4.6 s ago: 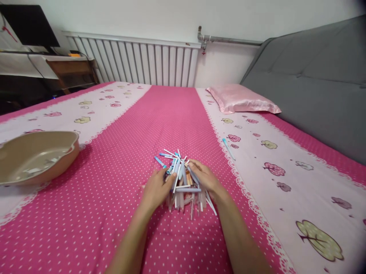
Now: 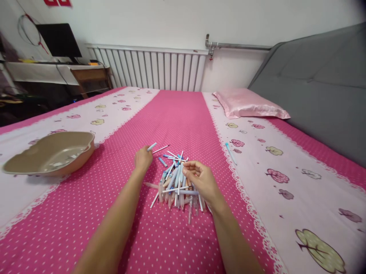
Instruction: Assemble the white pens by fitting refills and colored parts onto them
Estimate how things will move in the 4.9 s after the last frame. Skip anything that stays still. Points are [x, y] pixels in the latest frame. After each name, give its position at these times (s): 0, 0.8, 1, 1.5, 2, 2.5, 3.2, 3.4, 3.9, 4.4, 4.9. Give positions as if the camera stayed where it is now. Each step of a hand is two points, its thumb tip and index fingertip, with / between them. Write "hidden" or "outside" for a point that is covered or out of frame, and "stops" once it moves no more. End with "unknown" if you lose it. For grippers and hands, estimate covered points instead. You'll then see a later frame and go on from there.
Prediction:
pale blue-white pen barrel: [150, 148] [172, 176] [173, 177] [189, 181] [188, 181] [187, 180] [187, 181] [187, 181] [182, 181] [152, 163] hidden
white ink refill: [160, 149] [190, 163] [188, 167] [198, 155] [206, 153] [199, 155] [196, 157] [195, 159] [182, 168] hidden hidden
left hand: [151, 151]/[151, 151] [186, 174]/[185, 180] [184, 177]/[183, 179] [188, 185]/[193, 193] [188, 183]/[193, 194] [187, 182]/[192, 193] [187, 184]/[192, 190] [186, 183]/[192, 189] [184, 182]/[189, 190] [156, 168]/[159, 168] unknown
right hand: [183, 170]/[184, 165] [190, 163]/[187, 159] [190, 163]/[185, 164] [204, 157]/[196, 153] [203, 159]/[202, 156] [196, 164]/[213, 139] [192, 167]/[206, 142] [191, 167]/[202, 144] [185, 172]/[180, 162] [187, 170]/[185, 155] [187, 170]/[185, 156]

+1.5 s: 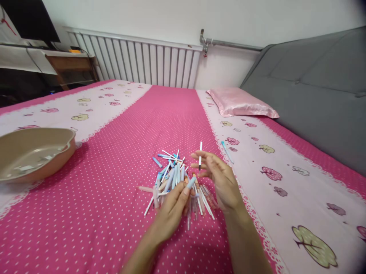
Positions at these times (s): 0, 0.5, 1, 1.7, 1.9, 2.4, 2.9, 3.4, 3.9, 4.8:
pale blue-white pen barrel: [189, 185] [188, 185] [187, 184] [187, 184] [187, 184] [182, 186] [147, 165] hidden hidden [166, 171]
white ink refill: [200, 155] [210, 153] [201, 155] [198, 158] [198, 160] [183, 172] hidden hidden hidden hidden
blue pen sleeve: [157, 162] [157, 162] [157, 162] [157, 162] [157, 162] [157, 162] [157, 162] [157, 162] [155, 163] [187, 164]
left hand: [188, 189]/[194, 198] [190, 188]/[194, 199] [187, 187]/[193, 199] [187, 188]/[192, 194] [187, 188]/[192, 193] [185, 186]/[189, 195] [151, 171]/[154, 170] unknown
right hand: [207, 158]/[198, 153] [206, 160]/[205, 157] [198, 166]/[216, 138] [194, 169]/[208, 141] [193, 170]/[204, 144] [186, 175]/[180, 164] [187, 173]/[185, 155] [187, 173]/[185, 156] [188, 174]/[184, 156] [188, 168]/[181, 164]

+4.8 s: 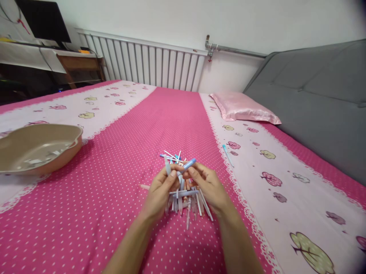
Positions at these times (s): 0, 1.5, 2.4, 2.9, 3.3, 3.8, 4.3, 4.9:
pale blue-white pen barrel: [169, 170] [186, 180] [182, 189] [187, 187] stops
left hand: [177, 171]/[181, 170] [189, 182]/[193, 191] [186, 182]/[195, 191] [191, 186]/[193, 195] [189, 185]/[195, 194] [189, 186]/[196, 196] stops
right hand: [189, 168]/[183, 165] [193, 167]/[188, 162] [189, 174]/[185, 165] [188, 177]/[191, 174] [190, 179]/[187, 163] [191, 179]/[187, 165] [192, 179]/[188, 160] [189, 181]/[188, 165]

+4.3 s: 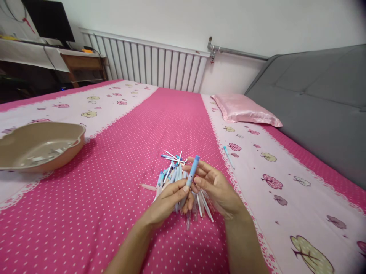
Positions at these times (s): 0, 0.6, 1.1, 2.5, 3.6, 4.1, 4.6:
pale blue-white pen barrel: [188, 186] [188, 188] [184, 196] [192, 209] [188, 193] [138, 166] [154, 180]
blue pen sleeve: [194, 166] [196, 168] [194, 167] [198, 177] [197, 170] [139, 153] [163, 171]
pile of pen parts: [178, 181] [178, 181] [178, 181] [178, 181] [178, 181] [178, 181] [171, 187]
left hand: [190, 186]/[197, 195] [191, 188]/[199, 195] [187, 186]/[198, 197] [196, 197]/[206, 205] [194, 188]/[199, 197] [143, 167]/[145, 169] [159, 184]/[162, 185]
right hand: [194, 179]/[190, 160] [190, 182]/[190, 165] [193, 179]/[186, 164] [195, 188]/[187, 174] [192, 183]/[186, 167] [188, 176]/[184, 167] [170, 192]/[170, 188]

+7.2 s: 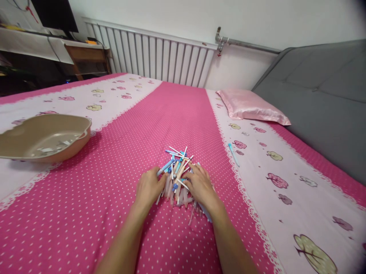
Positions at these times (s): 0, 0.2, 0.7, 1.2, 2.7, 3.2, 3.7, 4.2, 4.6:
pale blue-white pen barrel: [161, 171] [160, 171] [163, 173] [166, 175] [176, 177] [175, 176] [161, 167] [161, 171] [162, 171]
blue pen sleeve: [169, 164] [169, 163] [169, 160] [173, 163] [185, 169] [184, 170] [165, 158] stops
small turquoise pen cap: hidden hidden [178, 170] [180, 173] [192, 163] [198, 160] [184, 173] hidden hidden
left hand: [165, 173]/[162, 178] [165, 173]/[162, 179] [179, 171]/[179, 170] [182, 176]/[181, 176] [184, 177]/[183, 184] [183, 176]/[182, 184] [169, 164]/[169, 172] [167, 170]/[169, 170] [167, 170]/[169, 171]
right hand: [183, 181]/[180, 179] [185, 177]/[181, 178] [181, 172]/[178, 169] [181, 174]/[174, 167] [192, 165]/[190, 158] [199, 161]/[198, 155] [187, 173]/[183, 167] [174, 180]/[167, 168] [175, 180]/[171, 167]

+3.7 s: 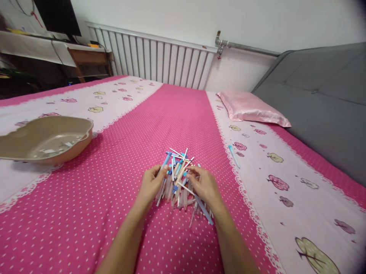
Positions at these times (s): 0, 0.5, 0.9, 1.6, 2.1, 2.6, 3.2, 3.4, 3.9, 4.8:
pale blue-white pen barrel: [162, 169] [162, 172] [162, 172] [164, 172] [164, 171] [173, 172] [175, 175] [175, 175] [170, 174] [171, 172]
blue pen sleeve: [166, 160] [167, 161] [168, 162] [168, 162] [169, 161] [181, 167] [186, 170] [185, 170] [180, 165] [165, 152]
small blue pen cap: [175, 188] hidden hidden [176, 190] [177, 190] [198, 164] [196, 166] [195, 166] [187, 159] [162, 142]
left hand: [170, 165]/[169, 173] [168, 171]/[170, 171] [168, 172]/[170, 172] [169, 173]/[171, 173] [169, 172]/[171, 171] [175, 175]/[179, 172] [177, 178]/[183, 174] [177, 178]/[183, 174] [180, 175]/[183, 171] [171, 164]/[175, 162]
right hand: [188, 174]/[184, 168] [175, 182]/[168, 170] [176, 182]/[171, 169] [174, 195]/[175, 188] [175, 194]/[175, 188] [198, 167]/[198, 161] [196, 168]/[195, 161] [195, 169]/[194, 161] [189, 172]/[192, 155] [173, 184]/[175, 179]

